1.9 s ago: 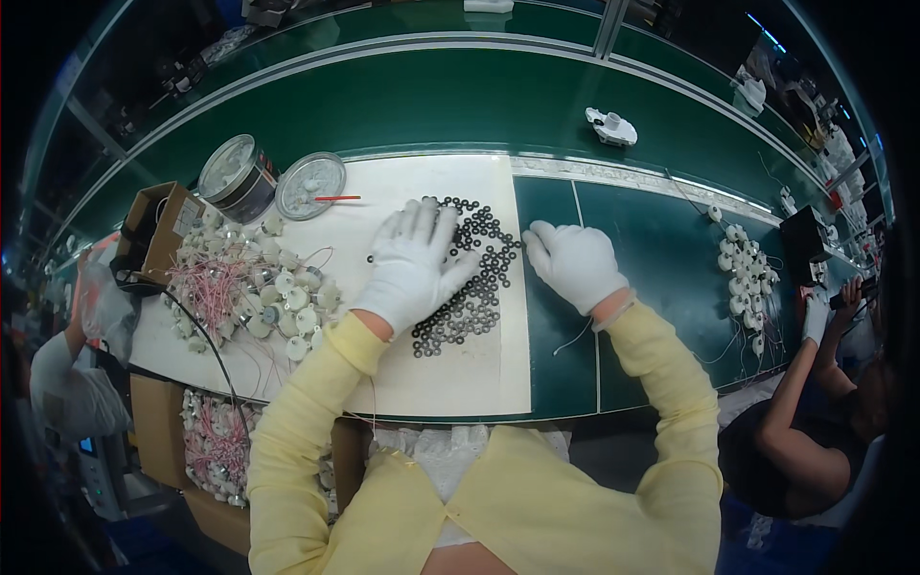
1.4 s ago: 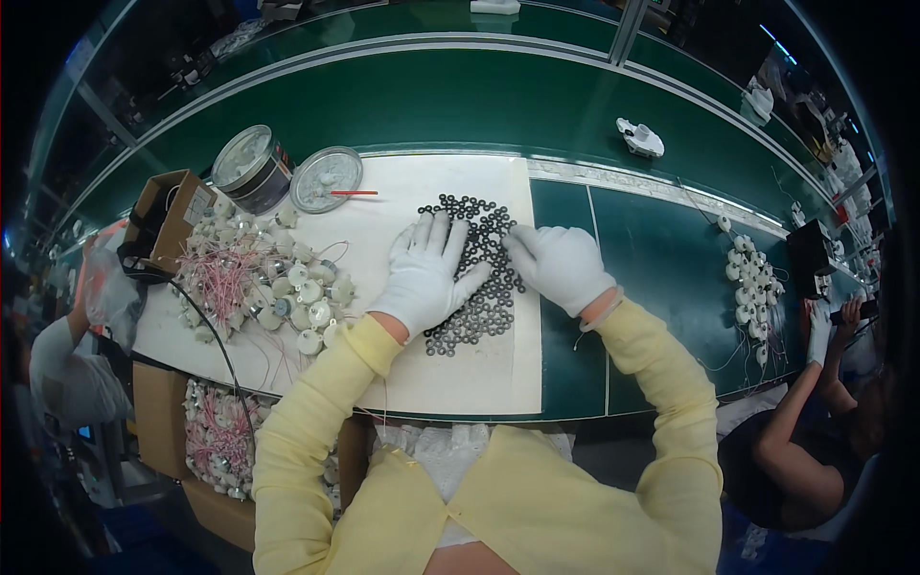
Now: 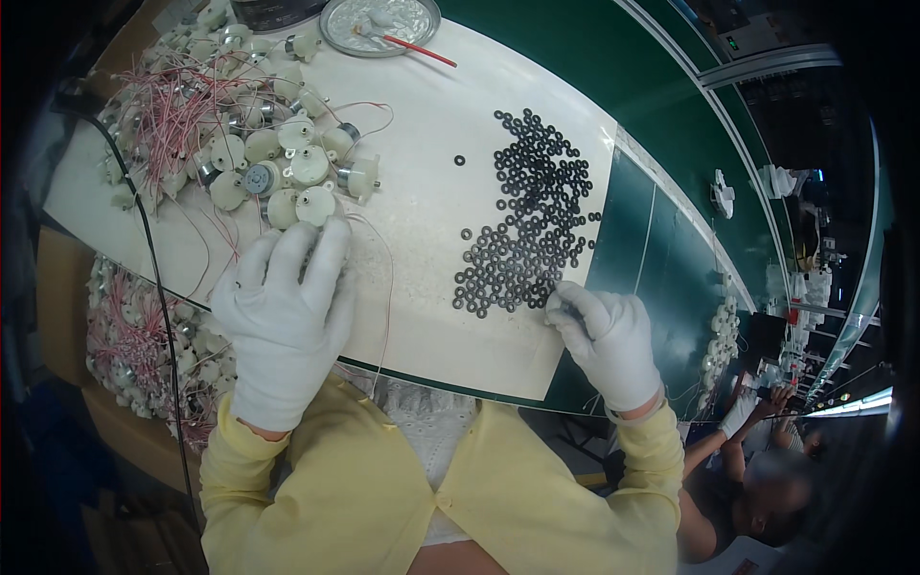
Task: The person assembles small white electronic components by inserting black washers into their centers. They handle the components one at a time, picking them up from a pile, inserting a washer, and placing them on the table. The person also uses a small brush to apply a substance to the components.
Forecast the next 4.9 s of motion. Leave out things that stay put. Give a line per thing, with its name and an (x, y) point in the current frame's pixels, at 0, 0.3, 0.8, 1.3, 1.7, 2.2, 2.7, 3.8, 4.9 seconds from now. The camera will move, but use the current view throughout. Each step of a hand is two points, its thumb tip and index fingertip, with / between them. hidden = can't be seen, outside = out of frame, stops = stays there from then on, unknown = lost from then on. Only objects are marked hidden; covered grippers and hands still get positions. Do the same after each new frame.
white motor with wires: (561, 306) (565, 329) (600, 317) (637, 301) (655, 272) stops
white motor with wires: hidden hidden (344, 265) (365, 314) (511, 381) (581, 350) (560, 316) (552, 329) (641, 281)
white motor with wires: (359, 177) (359, 177) (359, 177) (359, 177) (359, 177) (376, 232) (393, 285) (409, 296) (503, 384)
left hand: (332, 274)/(341, 224) (344, 274)/(355, 225) (345, 268)/(359, 218) (356, 303)/(369, 261) (456, 321)/(475, 268) (393, 247)/(408, 190) (400, 288)/(401, 217) (413, 304)/(410, 242) (506, 406)/(522, 326)
right hand: (551, 317)/(563, 295) (555, 341)/(570, 322) (615, 308)/(617, 292) (623, 305)/(640, 279) (559, 313)/(422, 332) (568, 333)/(584, 329) (554, 328)/(558, 294) (542, 331)/(550, 314) (476, 383)/(490, 345)

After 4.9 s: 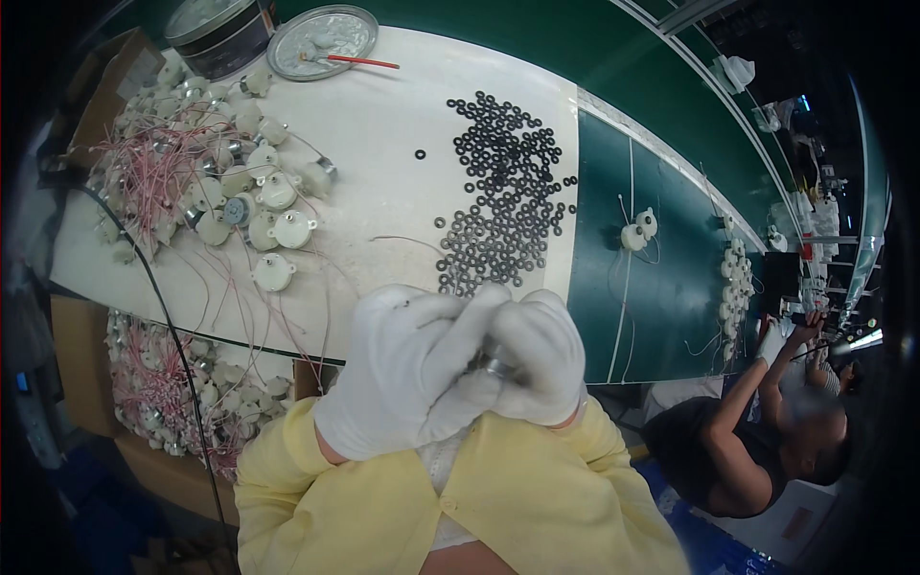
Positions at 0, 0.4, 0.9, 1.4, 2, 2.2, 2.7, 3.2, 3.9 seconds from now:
white motor with wires: (496, 362) (567, 338) (601, 295) (593, 287) (606, 270) (586, 275) (572, 274) (554, 274) (584, 292)
white motor with wires: (273, 272) (282, 280) (309, 286) (341, 303) (336, 302) (337, 303) (343, 307) stops
left hand: (500, 383)/(502, 300) (286, 275)/(280, 234) (322, 285)/(305, 238) (355, 293)/(341, 256) (348, 290)/(335, 251) (348, 291)/(335, 249) (360, 292)/(327, 237) (362, 291)/(339, 277) (366, 291)/(341, 292)
right hand: (473, 366)/(477, 326) (554, 340)/(561, 321) (586, 288)/(589, 275) (597, 282)/(592, 263) (590, 268)/(602, 245) (575, 274)/(575, 254) (571, 280)/(568, 249) (547, 282)/(549, 252) (605, 280)/(601, 265)

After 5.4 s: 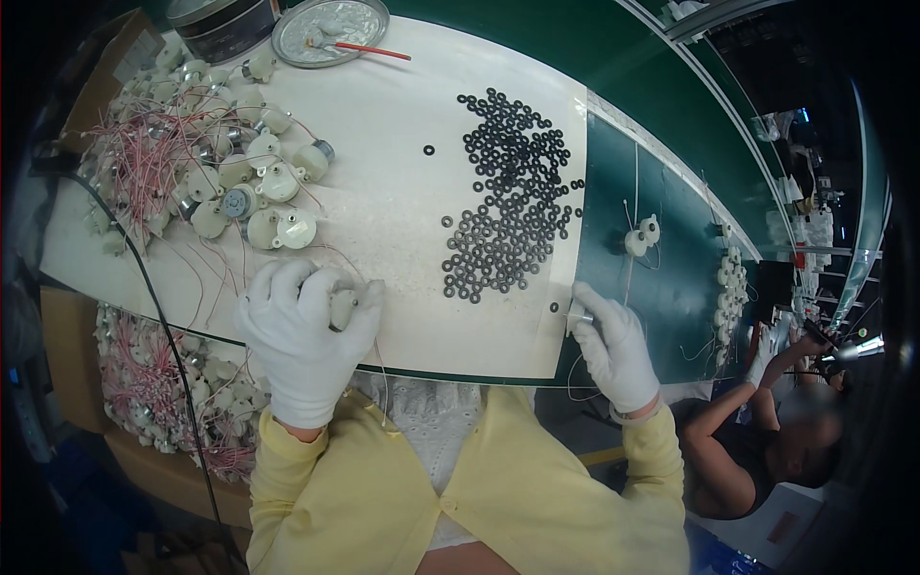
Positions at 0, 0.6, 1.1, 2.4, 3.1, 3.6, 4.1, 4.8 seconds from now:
white motor with wires: (579, 315) (567, 307) (561, 298) (675, 272) stops
white motor with wires: (344, 308) (346, 306) (344, 305) (374, 315) (388, 293) (395, 296) (401, 308) (582, 327)
left hand: (356, 289)/(341, 284) (357, 287)/(342, 285) (361, 287)/(338, 284) (385, 312)/(401, 269) (397, 296)/(418, 265) (396, 302)/(424, 273) (426, 305)/(412, 283) (265, 231)/(260, 203)
right hand: (574, 331)/(576, 290) (576, 320)/(569, 295) (575, 304)/(565, 284) (529, 335)/(548, 308) (518, 352)/(535, 323) (519, 355)/(535, 325) (514, 357)/(534, 323) (561, 331)/(585, 307)

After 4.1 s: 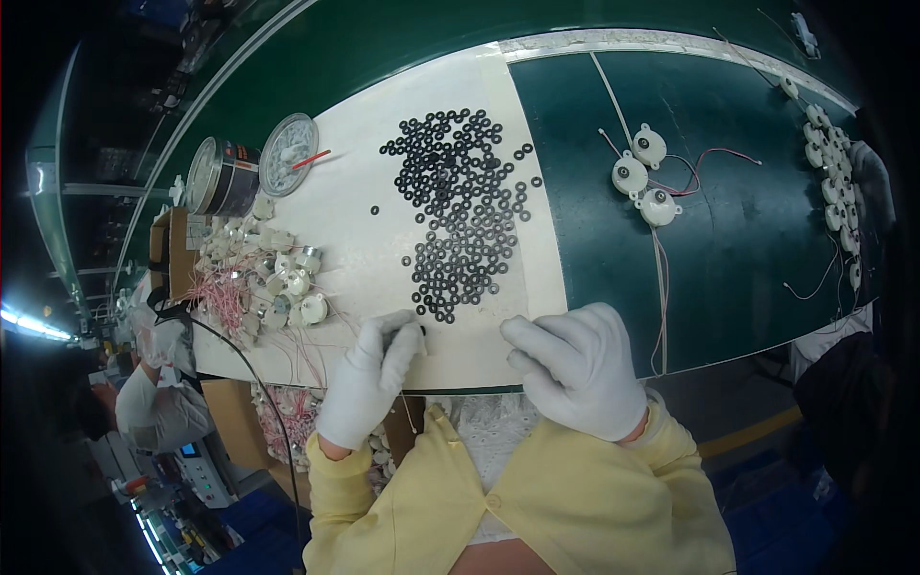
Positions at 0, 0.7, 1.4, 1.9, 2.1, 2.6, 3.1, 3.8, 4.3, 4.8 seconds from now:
white motor with wires: (411, 339) (610, 309) (665, 231) stops
white motor with wires: (313, 308) (316, 305) (351, 325) (308, 370) (318, 359) (399, 313) (405, 313) (407, 320) (409, 317) (463, 375)
left hand: (414, 334)/(412, 317) (310, 312)/(294, 299) (362, 317)/(342, 301) (331, 347)/(311, 338) (326, 339)/(321, 327) (392, 307)/(394, 291) (402, 311)/(402, 292) (404, 330)/(401, 320) (411, 327)/(402, 318) (434, 373)/(450, 331)
right hand: (518, 363)/(508, 327) (593, 316)/(608, 281) (442, 338)/(434, 290) (517, 336)/(511, 279) (539, 322)/(537, 274) (532, 328)/(530, 279) (529, 330)/(527, 286) (529, 329)/(527, 285) (529, 331)/(527, 287) (448, 405)/(447, 337)

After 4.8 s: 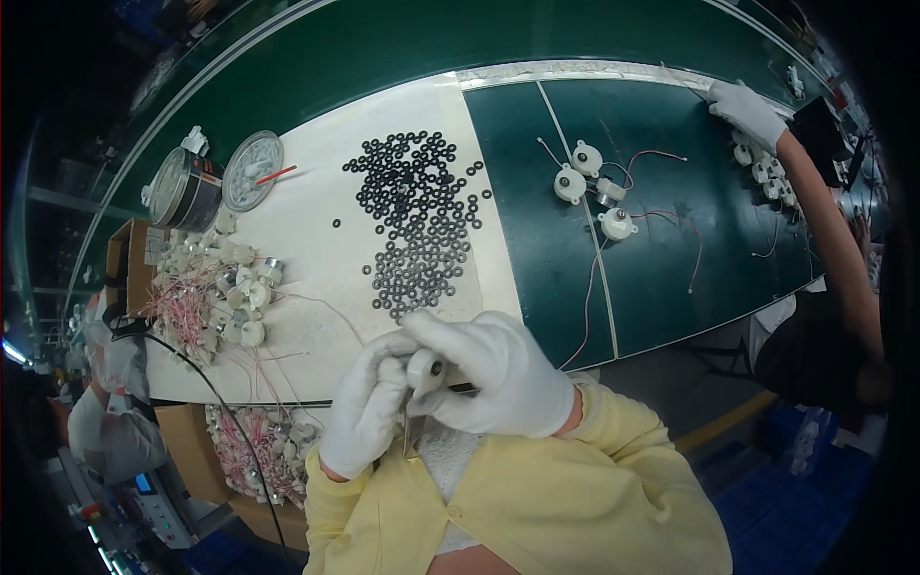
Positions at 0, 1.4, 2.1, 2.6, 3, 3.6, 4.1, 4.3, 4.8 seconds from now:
white motor with wires: (427, 371) (606, 225) (610, 232) (613, 216) stops
white motor with wires: (269, 272) (269, 272) (269, 272) (280, 274) (321, 313) (309, 285) (313, 290) (325, 250) (324, 231)
left hand: (398, 372)/(411, 333) (420, 371)/(430, 334) (280, 351)/(276, 321) (281, 272)/(272, 257) (330, 305)/(318, 290) (320, 279)/(310, 261) (317, 282)/(311, 266) (316, 242)/(318, 235) (321, 223)/(319, 218)
right hand: (416, 401)/(412, 332) (623, 193)/(619, 178) (627, 218)/(625, 198) (630, 218)/(630, 199) (633, 247)/(633, 224) (499, 307)/(493, 288) (505, 314)/(491, 288) (504, 317)/(488, 290) (499, 323)/(488, 293)

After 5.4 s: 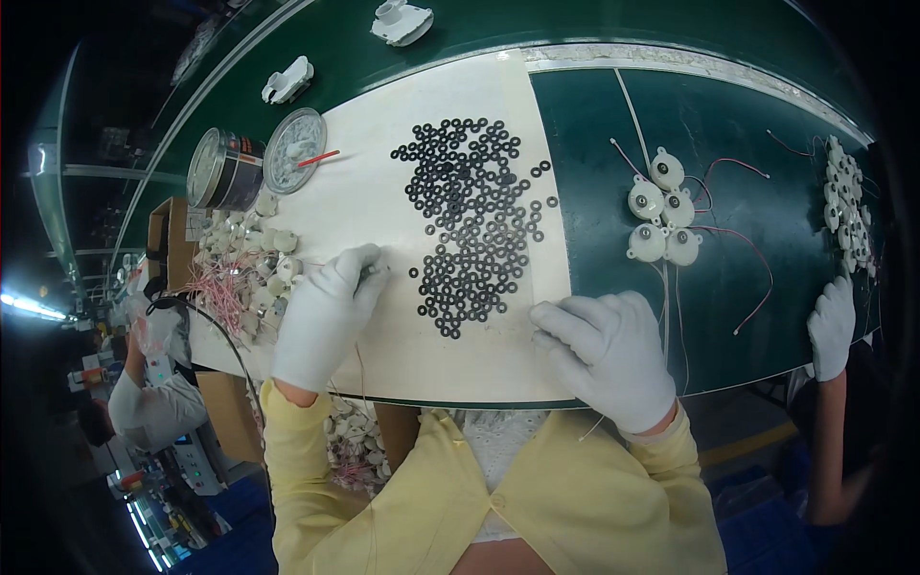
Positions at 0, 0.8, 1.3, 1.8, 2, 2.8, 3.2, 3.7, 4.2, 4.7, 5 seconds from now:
white motor with wires: (371, 269) (350, 285) (380, 267) (382, 294) (386, 287) (457, 388) (690, 287) (702, 278) stops
white motor with wires: (300, 288) (300, 288) (300, 288) (300, 288) (300, 288) (300, 288) (306, 279) (359, 308) (295, 403) (388, 310) (395, 303)
small black washer: (385, 238) (388, 268) (390, 266) hidden hidden hidden (697, 282) (707, 269) stops
left hand: (379, 274)/(371, 254) (330, 272)/(354, 259) (374, 270)/(371, 248) (381, 295)/(359, 292) (386, 288)/(363, 284) (401, 379)/(419, 347) (306, 280)/(298, 271) (369, 302)/(357, 294) (269, 390)/(293, 370) (380, 298)/(385, 286) (409, 307)/(401, 286)
right hand: (548, 341)/(543, 312) (552, 327)/(548, 308) (550, 326)/(546, 309) (547, 330)/(545, 313) (549, 329)/(547, 310) (428, 413)/(431, 369) (668, 304)/(694, 258) (735, 314)/(766, 256) (566, 346)/(561, 297) (553, 339)/(547, 302) (548, 352)/(534, 316)

